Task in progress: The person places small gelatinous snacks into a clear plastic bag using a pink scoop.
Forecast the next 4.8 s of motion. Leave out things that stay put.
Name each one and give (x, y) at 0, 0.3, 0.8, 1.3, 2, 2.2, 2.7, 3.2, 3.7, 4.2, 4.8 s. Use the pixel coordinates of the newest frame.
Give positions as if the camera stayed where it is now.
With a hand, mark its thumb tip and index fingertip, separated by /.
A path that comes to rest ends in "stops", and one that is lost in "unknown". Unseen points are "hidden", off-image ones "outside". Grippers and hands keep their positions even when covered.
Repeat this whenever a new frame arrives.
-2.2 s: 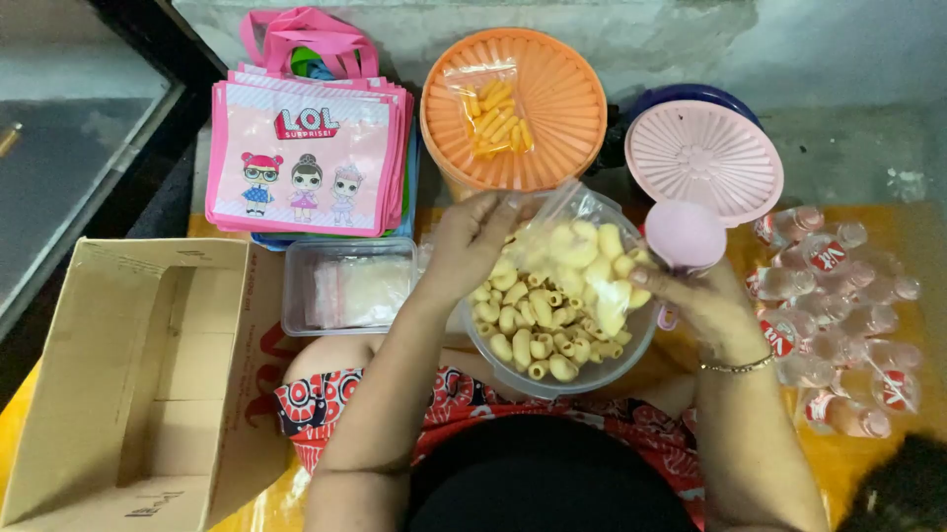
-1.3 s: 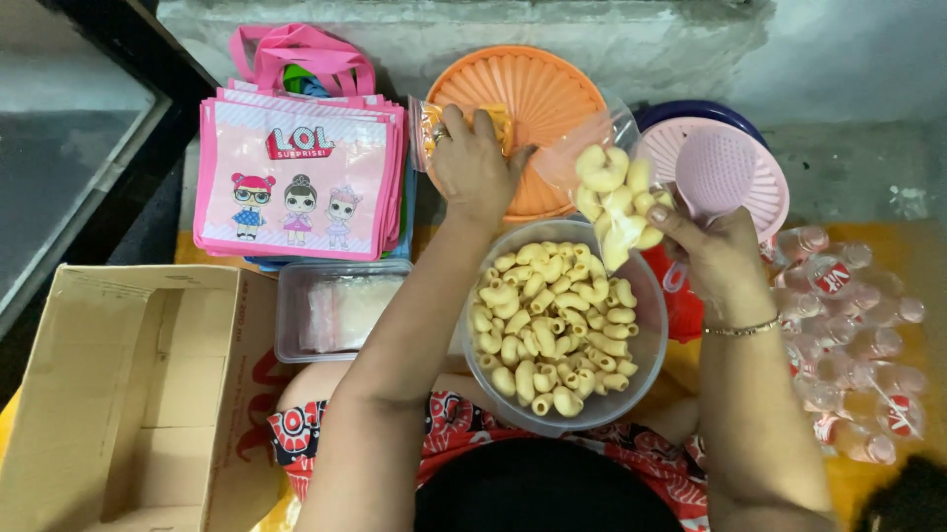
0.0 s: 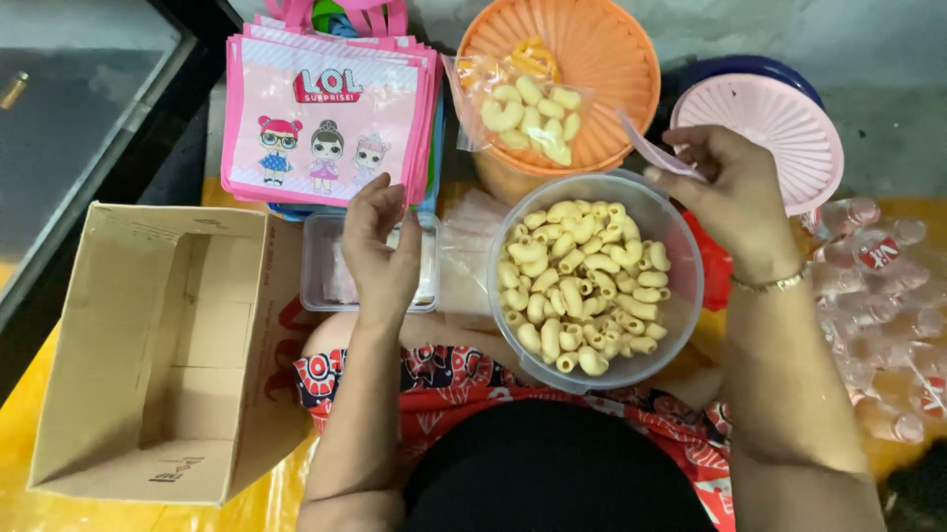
pink plastic scoop: (645, 145) (684, 239) (748, 179) (778, 138) (565, 415) (663, 409) (582, 361) (619, 275) (652, 283) (685, 291) (661, 316)
round pink ribbed lid: (758, 143) (758, 143) (760, 145) (761, 127) (589, 297) (557, 277) (429, 226) (464, 252) (433, 220) (490, 251) (478, 243)
left hand: (408, 216)/(401, 191) (426, 249)/(439, 279) (566, 348)/(547, 339) (573, 365)/(564, 355) (506, 298)/(497, 263) (451, 279)/(465, 270) (301, 290)/(315, 287) (338, 278)/(348, 265) (316, 258)/(337, 247) (370, 259)/(388, 255) (368, 274)/(378, 277)
right hand: (650, 173)/(664, 139) (717, 279)/(719, 258) (757, 232)/(768, 205) (791, 183)/(806, 176) (617, 423)/(601, 396) (684, 446)/(669, 399) (616, 376)/(616, 396) (622, 285)/(629, 293) (586, 236)/(587, 232) (724, 354)/(717, 335) (705, 385)/(705, 363)

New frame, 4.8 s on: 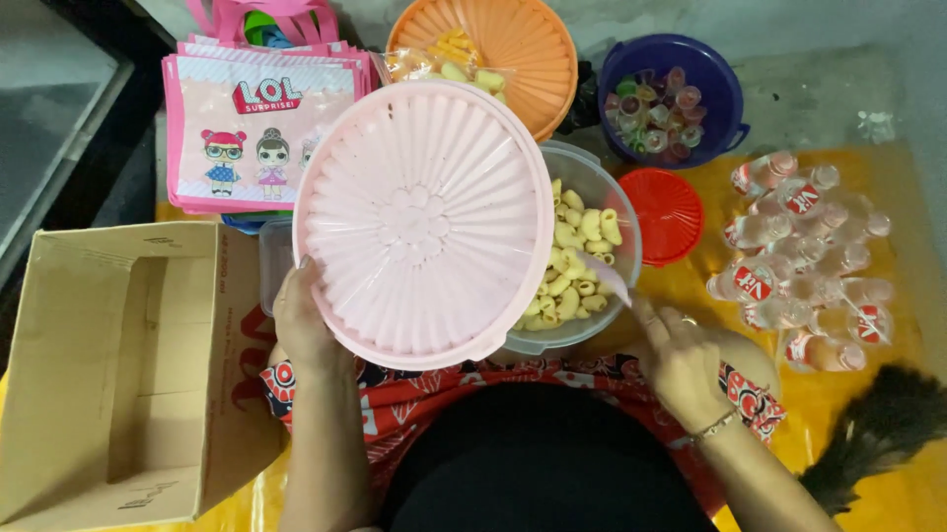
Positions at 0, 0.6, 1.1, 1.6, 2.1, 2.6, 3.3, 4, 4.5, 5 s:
pink plastic scoop: (604, 275) (616, 289) (712, 263) (657, 198) (670, 183) (637, 172) (603, 90) (487, 156) (913, 19) (585, 129)
round pink ribbed lid: (420, 223) (479, 250) (567, 304) (545, 256) stops
left hand: (315, 260)/(326, 263) (368, 258)/(381, 261) (471, 301)/(468, 312) (462, 254)/(414, 219) (465, 246)/(438, 190) (549, 276)/(519, 218) stops
right hand: (651, 333)/(647, 311) (637, 329)/(628, 305) (653, 318)/(656, 312) (626, 263)/(651, 260) (626, 252)/(657, 230) (624, 227)/(641, 245) (585, 154)/(599, 150) (548, 183)/(550, 171) (911, 56)/(919, 4) (594, 167)/(617, 180)

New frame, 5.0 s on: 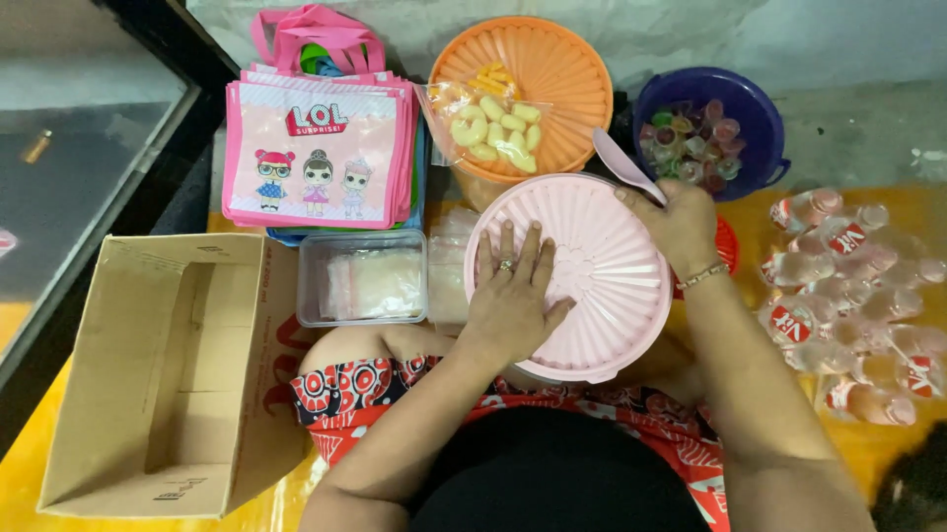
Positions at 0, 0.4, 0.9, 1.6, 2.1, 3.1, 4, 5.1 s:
pink plastic scoop: (617, 158) (627, 158) (663, 207) (680, 265) (589, 303) (552, 344) stops
left hand: (574, 303)/(548, 246) (545, 288)/(532, 270) (487, 297)/(458, 255) (348, 292)/(343, 282) (408, 277)/(391, 274) (476, 269)/(469, 236) (470, 268)/(473, 253) (460, 276)/(458, 264)
right hand: (625, 196)/(648, 209) (628, 194)/(648, 209) (655, 246)/(669, 254) (694, 298)/(712, 299) (613, 314)/(630, 295) (592, 321)/(589, 300) (592, 319)/(585, 299) (609, 329)/(586, 301)

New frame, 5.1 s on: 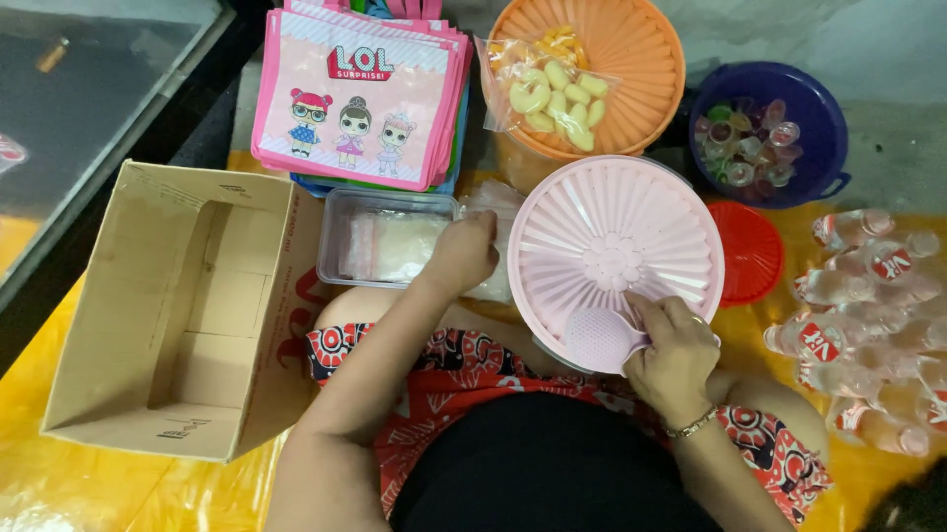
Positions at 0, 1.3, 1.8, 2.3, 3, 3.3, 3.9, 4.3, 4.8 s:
pink plastic scoop: (601, 338) (574, 267) stops
empty clear zip bag: (485, 214) (631, 291) (626, 293) (603, 281) (543, 278) (565, 265) (569, 304) (594, 294) (605, 290)
left hand: (488, 252)/(488, 240) (559, 299)/(558, 285) (566, 303)/(554, 291) (560, 291)/(555, 253) (505, 274)/(493, 277) (563, 297)/(553, 295) (541, 296)/(543, 281) (545, 297)/(540, 272) (549, 280)/(543, 278)
right hand: (647, 326)/(626, 294) (690, 274)/(680, 281) (682, 286)/(679, 296) (679, 272)/(672, 263) (639, 241)/(615, 294) (569, 339)/(566, 261) (637, 280)/(627, 285) (648, 255)/(655, 289) (651, 270)/(641, 267)

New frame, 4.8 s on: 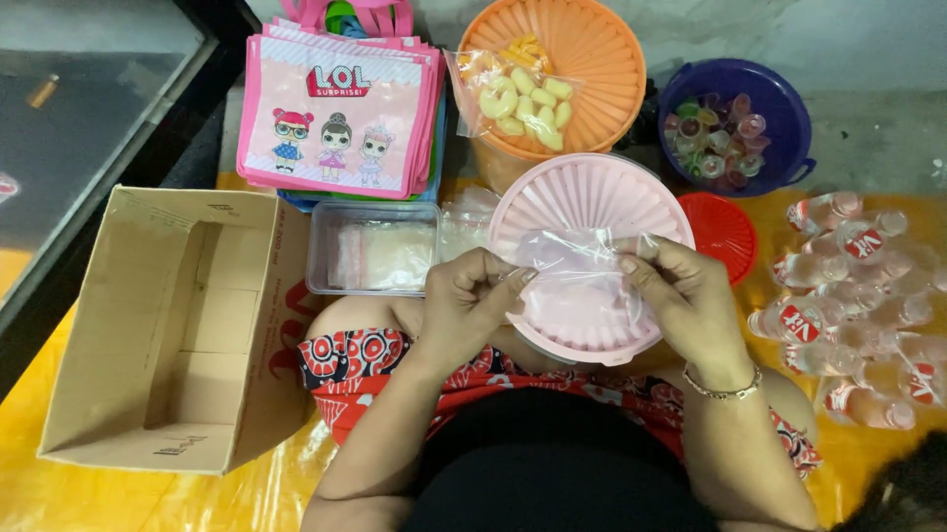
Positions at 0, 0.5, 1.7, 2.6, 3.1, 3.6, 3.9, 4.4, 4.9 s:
empty clear zip bag: (582, 281) (588, 274) (584, 290) (581, 274) (591, 244) (601, 260) (599, 291) (573, 304) (550, 285)
left hand: (528, 274)/(522, 273) (528, 279)/(523, 251) (532, 275)/(532, 284) (543, 274)/(541, 285) (530, 296)/(526, 265) (576, 314)/(493, 208) (598, 359)/(574, 237) (602, 342)/(614, 315) (578, 324)/(589, 279)
right hand: (625, 259)/(615, 257) (639, 255)/(660, 234) (620, 265)/(636, 220) (608, 290)/(648, 205) (633, 285)/(667, 226) (613, 298)/(604, 280) (603, 329)/(606, 342) (616, 317)/(607, 303) (632, 271)/(635, 239)

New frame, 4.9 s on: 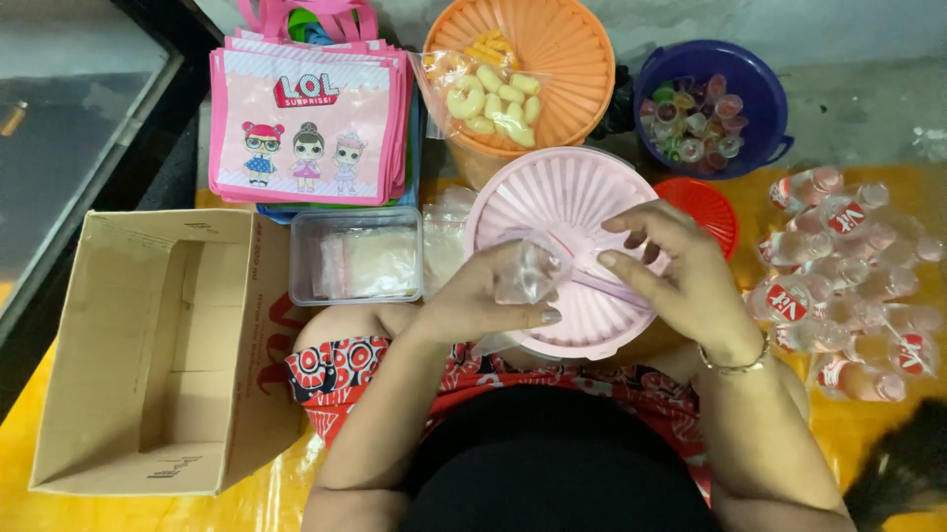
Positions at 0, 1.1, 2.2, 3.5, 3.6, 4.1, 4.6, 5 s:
pink plastic scoop: (528, 254) (747, 113) (686, 128) (710, 101) (711, 106) (651, 220) (667, 236) (653, 236)
empty clear zip bag: (522, 282) (553, 226) (559, 221) (568, 227) (574, 227) (563, 250) (591, 263) (578, 258)
scoopful of small jelly cups: hidden hidden (678, 121) (701, 96) (702, 102) (630, 218) (647, 239) (630, 240)
left hand: (552, 320)/(562, 273) (585, 254)/(573, 213) (588, 246)/(578, 215) (589, 248)/(574, 209) (598, 251)/(579, 210) (593, 287)/(556, 219) (606, 289)/(589, 228) (599, 305)/(574, 243)
right hand: (605, 262)/(606, 229) (786, 148)/(786, 143) (703, 144)/(695, 141) (766, 123)/(755, 116) (775, 128)/(753, 119) (721, 225)/(695, 212) (746, 237)/(715, 220) (728, 232)/(691, 225)

